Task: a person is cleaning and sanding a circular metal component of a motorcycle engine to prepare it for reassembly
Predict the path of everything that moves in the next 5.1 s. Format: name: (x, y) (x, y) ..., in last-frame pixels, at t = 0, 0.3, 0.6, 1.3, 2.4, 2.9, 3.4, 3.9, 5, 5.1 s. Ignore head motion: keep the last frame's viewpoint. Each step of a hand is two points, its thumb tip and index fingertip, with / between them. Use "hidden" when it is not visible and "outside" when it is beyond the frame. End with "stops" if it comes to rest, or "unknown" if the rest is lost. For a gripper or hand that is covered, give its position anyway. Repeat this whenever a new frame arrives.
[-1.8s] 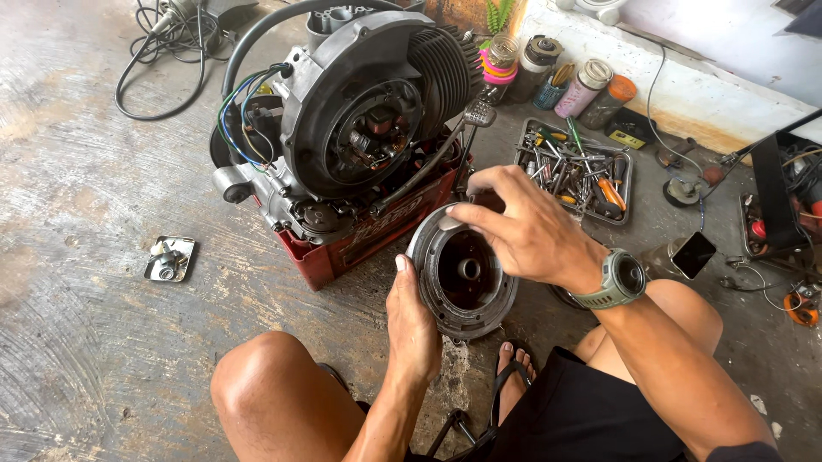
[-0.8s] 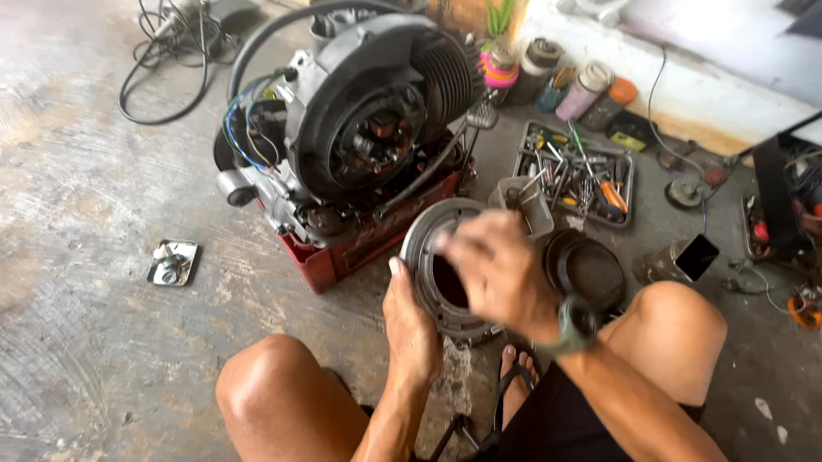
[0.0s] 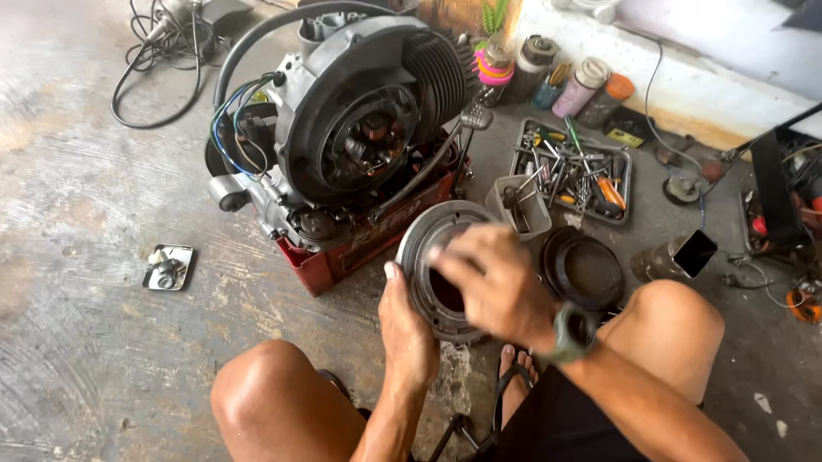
reddish piece of sandpaper: hidden hidden hidden (512, 222) (520, 224) (512, 221) (517, 216) (501, 229) (508, 217) (496, 234)
left hand: (389, 274)/(391, 260) (390, 273)/(440, 251) (392, 265)/(441, 244) (391, 269)/(434, 247) (394, 274)/(397, 259) (393, 271)/(414, 250) (393, 272)/(433, 253) stops
right hand: (448, 259)/(436, 251) (470, 242)/(443, 236) (459, 244)/(438, 240) (457, 253)/(436, 251) (481, 250)/(442, 252) (461, 245)/(434, 248) (458, 236)/(442, 237) (464, 259)/(429, 259) (469, 256)/(437, 260) (460, 279)/(427, 282)

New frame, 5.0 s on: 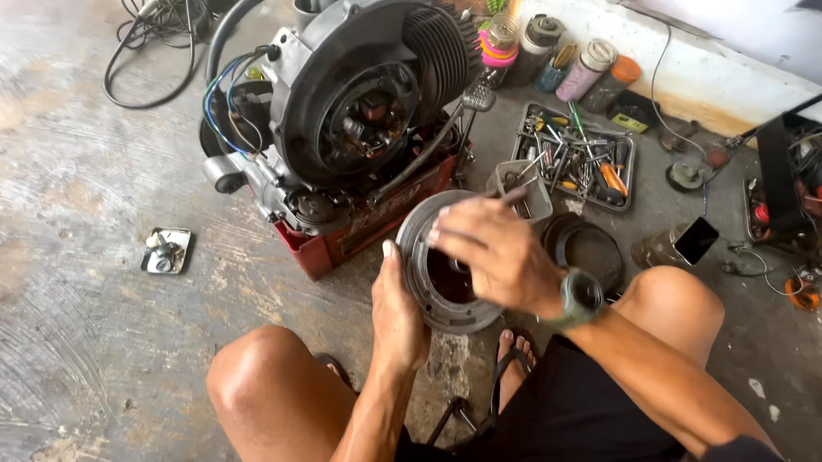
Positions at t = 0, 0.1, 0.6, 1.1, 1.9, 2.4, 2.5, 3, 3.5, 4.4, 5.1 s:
round metal flywheel: (451, 262) (453, 263) (458, 261) (446, 256) (479, 251) (500, 274) (499, 272) (475, 264) (469, 260) stops
reddish piece of sandpaper: (510, 198) (497, 215) (518, 195) (512, 202) (539, 183) (542, 182) (553, 181) hidden hidden hidden hidden
left hand: (388, 239)/(434, 233) (389, 245)/(431, 236) (393, 248)/(438, 231) (385, 250)/(404, 229) (394, 255)/(447, 231) (419, 261)/(471, 243) (409, 266)/(460, 244) (412, 255)/(461, 231) (409, 253)/(445, 229) (411, 252)/(428, 229) (410, 249)/(441, 227)
right hand: (469, 237)/(437, 241) (460, 260)/(426, 263) (466, 223)/(444, 222) (455, 220)/(435, 220) (555, 201)/(554, 185) (564, 186)/(560, 162) (574, 185)/(571, 164) (482, 239)/(459, 236) (482, 219)/(471, 209) (462, 245)/(449, 238) (489, 233)/(459, 231)

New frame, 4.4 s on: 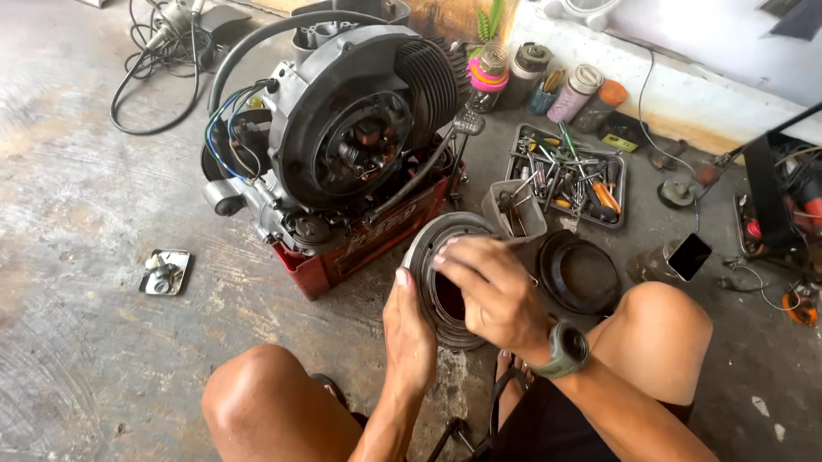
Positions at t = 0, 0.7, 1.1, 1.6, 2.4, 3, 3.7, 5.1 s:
round metal flywheel: (456, 280) (455, 279) (454, 278) (456, 280) (456, 281) (451, 281) (448, 275) (473, 280)
reddish piece of sandpaper: hidden hidden hidden hidden hidden (512, 244) hidden (526, 211)
right hand: (452, 267)/(439, 260) (478, 254)/(448, 253) (448, 269)/(438, 262) (472, 249)/(449, 249) (459, 262)/(442, 256) (463, 250)/(445, 246) (459, 250)/(440, 246) (540, 228)/(534, 211)

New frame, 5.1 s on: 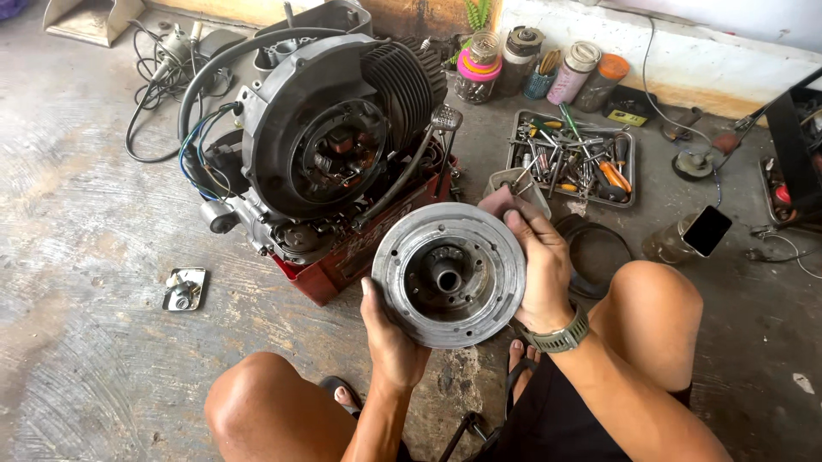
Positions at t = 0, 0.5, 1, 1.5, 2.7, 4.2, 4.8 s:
round metal flywheel: (448, 275) (476, 288) (449, 277) (433, 273) (433, 271) (433, 271) (454, 274)
reddish piece of sandpaper: (498, 201) (501, 203) (525, 229) (492, 229) hidden hidden (493, 205)
left hand: (363, 281)/(409, 247) (384, 277)/(445, 253) (386, 277)/(422, 251) (383, 278)/(409, 245) (384, 273)/(413, 246) (382, 270)/(412, 246) (384, 270)/(431, 248)
right hand: (513, 217)/(507, 200) (520, 206)/(511, 188) (473, 244)/(456, 238) (445, 250)/(423, 241) (440, 248)/(428, 245) (424, 264)/(416, 255) (507, 217)/(498, 201)

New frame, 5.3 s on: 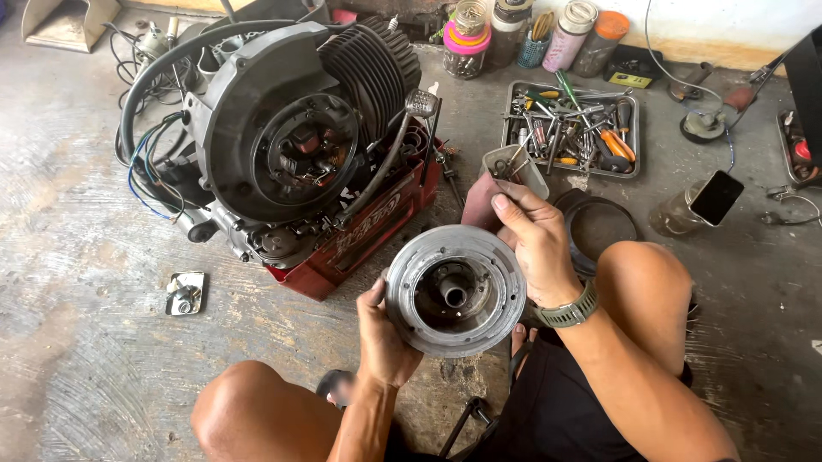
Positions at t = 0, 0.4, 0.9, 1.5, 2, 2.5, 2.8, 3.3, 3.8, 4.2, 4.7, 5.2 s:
round metal flywheel: (456, 291) (430, 279) (404, 272) (400, 272) (405, 273) (403, 275) (407, 278) (402, 275) stops
reddish piece of sandpaper: (482, 203) (453, 224) hidden hidden hidden (444, 233) hidden hidden hidden hidden hidden hidden
left hand: (379, 280)/(420, 264) (364, 277)/(418, 255) (344, 276)/(384, 245) (341, 279)/(391, 252) (344, 276)/(393, 250) (344, 273)/(385, 249) (348, 274)/(391, 252) (346, 273)/(392, 253) (343, 272)/(384, 247) (349, 275)/(379, 245) (347, 277)/(372, 244) (346, 278)/(370, 243)
right hand: (498, 201)/(492, 181) (461, 233)/(446, 221) (424, 242)/(396, 229) (403, 252)/(385, 247) (405, 248)/(390, 248) (400, 271)/(377, 268) (413, 239)/(397, 246) (417, 255)/(384, 258) (393, 265)/(377, 262) (410, 248)/(392, 242) (416, 248)/(396, 240) (424, 241)/(397, 230)

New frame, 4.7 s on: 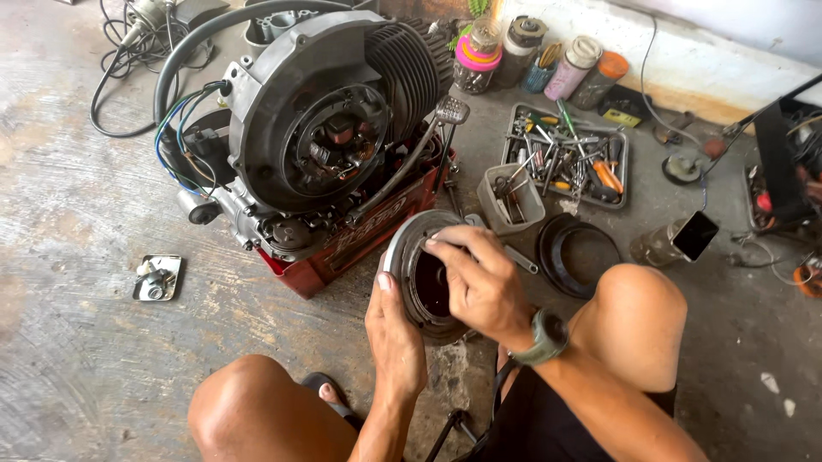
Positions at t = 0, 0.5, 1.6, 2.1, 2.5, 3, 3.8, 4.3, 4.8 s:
round metal flywheel: (434, 277) (434, 275) (440, 289) (448, 296) (452, 298) (458, 301) (455, 300) stops
reddish piece of sandpaper: hidden hidden (546, 215) (550, 215) (563, 221) (578, 227) (568, 213) (580, 221) (594, 247)
left hand: (383, 276)/(404, 245) (383, 277)/(400, 244) (369, 278)/(420, 253) (372, 279)/(424, 251) (375, 280)/(428, 256) (379, 282)/(434, 258) (375, 280)/(426, 254) (370, 278)/(424, 251) (369, 282)/(418, 253)
right hand: (449, 253)/(432, 243) (462, 247)/(437, 233) (498, 245)/(465, 243) (487, 260)/(462, 248) (502, 258)/(475, 255) (522, 268)/(488, 262) (499, 257)/(477, 256) (511, 263)/(485, 260) (535, 283)/(503, 279)

